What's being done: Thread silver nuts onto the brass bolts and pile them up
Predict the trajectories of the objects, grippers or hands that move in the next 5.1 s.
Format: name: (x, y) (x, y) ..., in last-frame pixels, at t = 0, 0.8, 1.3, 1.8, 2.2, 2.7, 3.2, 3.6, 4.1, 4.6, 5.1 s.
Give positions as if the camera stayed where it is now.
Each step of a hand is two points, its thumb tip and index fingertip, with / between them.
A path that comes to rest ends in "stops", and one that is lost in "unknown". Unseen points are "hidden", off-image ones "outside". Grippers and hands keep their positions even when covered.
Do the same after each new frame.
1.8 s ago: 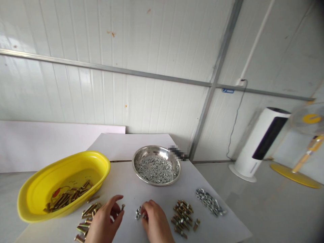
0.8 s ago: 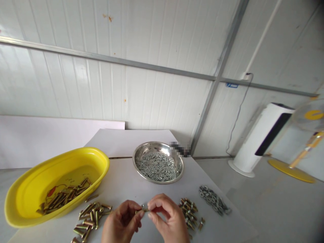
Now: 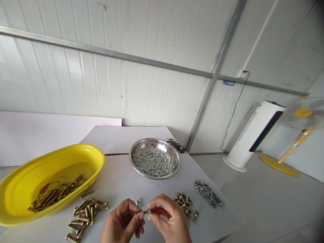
brass bolt: (145, 212) (143, 218) (145, 216) (146, 214) (146, 213) (144, 214) (146, 219) (143, 214) (147, 218) (144, 214) (144, 214)
left hand: (146, 212)/(140, 217) (148, 219)/(147, 220) (143, 211)/(139, 217) (145, 213)/(142, 219) (145, 212)/(142, 218) (146, 215)/(142, 220) (148, 218)/(145, 226) (144, 212)/(140, 217) (148, 216)/(142, 222) (144, 210)/(139, 219) (144, 211)/(140, 218)
right hand: (148, 214)/(149, 210) (148, 213)/(148, 209) (148, 219)/(148, 217) (148, 215)/(147, 211) (152, 215)/(149, 208) (148, 213)/(148, 210) (153, 205)/(152, 233) (146, 215)/(147, 209) (155, 204)/(152, 237) (147, 211)/(147, 225) (147, 214)/(147, 212)

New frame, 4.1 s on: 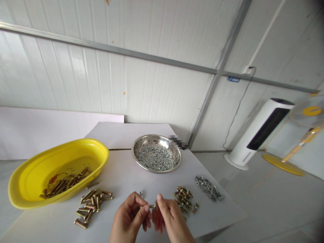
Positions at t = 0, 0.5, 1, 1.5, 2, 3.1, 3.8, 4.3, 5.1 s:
silver nut: (155, 206) (151, 203) (150, 203) (150, 201) hidden (155, 204) (157, 208) (154, 201) (151, 201)
left hand: (151, 204)/(145, 210) (146, 200)/(142, 207) (147, 200)/(142, 207) (146, 199)/(142, 207) (151, 205)/(146, 211) (143, 196)/(143, 224) (151, 207)/(150, 212) (149, 200)/(145, 214) (145, 197)/(144, 211)
right hand: (157, 195)/(154, 224) (149, 201)/(150, 213) (149, 203)/(149, 202) (153, 199)/(151, 195) (152, 198)/(154, 216) (156, 207)/(150, 204) (157, 197)/(159, 225) (154, 204)/(153, 199) (156, 209)/(151, 198)

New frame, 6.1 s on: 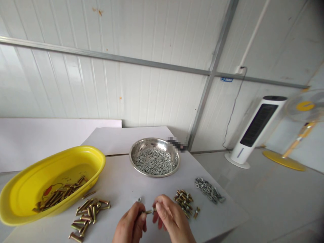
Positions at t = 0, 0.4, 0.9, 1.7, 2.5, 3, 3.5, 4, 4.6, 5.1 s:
silver nut: (153, 211) (151, 211) (151, 212) (150, 218) (148, 214) (150, 213) (150, 212) (148, 209) (151, 212) (153, 215)
left hand: (146, 212)/(145, 225) (147, 210)/(145, 225) (146, 211)/(146, 227) (148, 216)/(148, 233) (144, 209)/(144, 230) (145, 214)/(147, 226) (147, 211)/(148, 225) (147, 210)/(151, 224) (149, 215)/(153, 224) (152, 221)/(155, 227)
right hand: (155, 204)/(153, 213) (151, 211)/(150, 210) (155, 204)/(151, 212) (151, 205)/(152, 231) (148, 218)/(145, 214) (160, 200)/(152, 228) (150, 214)/(148, 212) (151, 212)/(148, 198) (154, 212)/(147, 203) (150, 219)/(152, 208)

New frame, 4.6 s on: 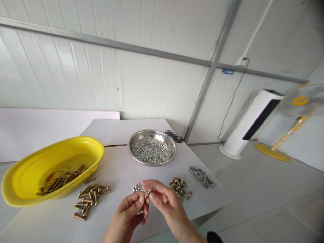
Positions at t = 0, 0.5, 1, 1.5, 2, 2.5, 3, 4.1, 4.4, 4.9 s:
brass bolt: (147, 194) (150, 196) (151, 188) (141, 196) (141, 200) (141, 193) (140, 197) (140, 199) (143, 201) (141, 196)
silver nut: (147, 194) (149, 197) (151, 189) (141, 196) (142, 199) (139, 193) (141, 197) (142, 198) (144, 201) (141, 196)
left hand: (145, 196)/(149, 204) (148, 202)/(151, 206) (149, 200)/(148, 191) (145, 199)/(142, 193) (145, 202)/(144, 198) (142, 196)/(140, 192) (143, 200)/(143, 196) (144, 201)/(143, 195) (147, 203)/(146, 199) (144, 198)/(142, 193)
right hand: (150, 194)/(144, 187) (147, 200)/(148, 191) (148, 193)/(149, 191) (150, 200)/(146, 197) (146, 195)/(149, 203) (146, 198)/(146, 189) (146, 194)/(146, 201) (147, 192)/(146, 202) (151, 188)/(153, 215) (147, 198)/(143, 194)

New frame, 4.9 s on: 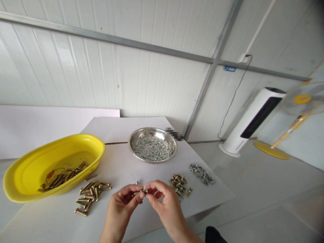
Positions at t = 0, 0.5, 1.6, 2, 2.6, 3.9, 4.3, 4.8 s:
brass bolt: (142, 192) (150, 189) hidden hidden (167, 180) stops
silver nut: (142, 192) (149, 189) hidden hidden (167, 180) stops
brass bolt: hidden hidden hidden hidden (89, 199) (135, 197) (139, 197) (141, 201)
silver nut: hidden hidden hidden hidden (135, 185) (142, 194) (146, 195) (149, 199)
left hand: (145, 194)/(143, 189) (140, 190)/(139, 180) (104, 182)/(104, 178) (88, 184)/(88, 180) (91, 197)/(97, 197) (142, 196)/(141, 196) (145, 196)/(146, 196) (148, 200)/(150, 206)
right hand: (148, 194)/(144, 191) (155, 192)/(153, 191) (163, 180)/(162, 185) (156, 183)/(152, 183) (135, 186)/(133, 185) (141, 198)/(140, 191) (145, 197)/(144, 193) (149, 190)/(151, 214)

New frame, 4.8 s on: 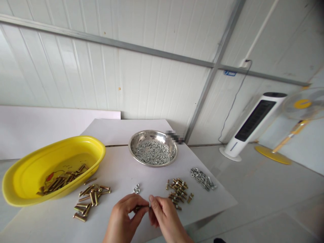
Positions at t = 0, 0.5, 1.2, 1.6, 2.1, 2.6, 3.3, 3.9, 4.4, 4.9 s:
brass bolt: (142, 207) (138, 202) (140, 203) (139, 204) (141, 205) (144, 201) (146, 202) (144, 200) (148, 206) (144, 200)
left hand: (148, 206)/(150, 212) (143, 203)/(143, 202) (145, 203)/(141, 199) (144, 204)/(142, 202) (145, 205)/(144, 204) (144, 198)/(142, 202) (144, 200)/(142, 216) (141, 195)/(139, 212) (147, 203)/(145, 218) (142, 194)/(140, 211)
right hand: (150, 196)/(151, 220) (144, 203)/(144, 200) (149, 199)/(146, 201) (146, 203)/(145, 202) (152, 194)/(148, 208) (147, 200)/(147, 198) (150, 193)/(149, 201) (148, 203)/(148, 199) (153, 194)/(155, 224) (150, 205)/(148, 198)

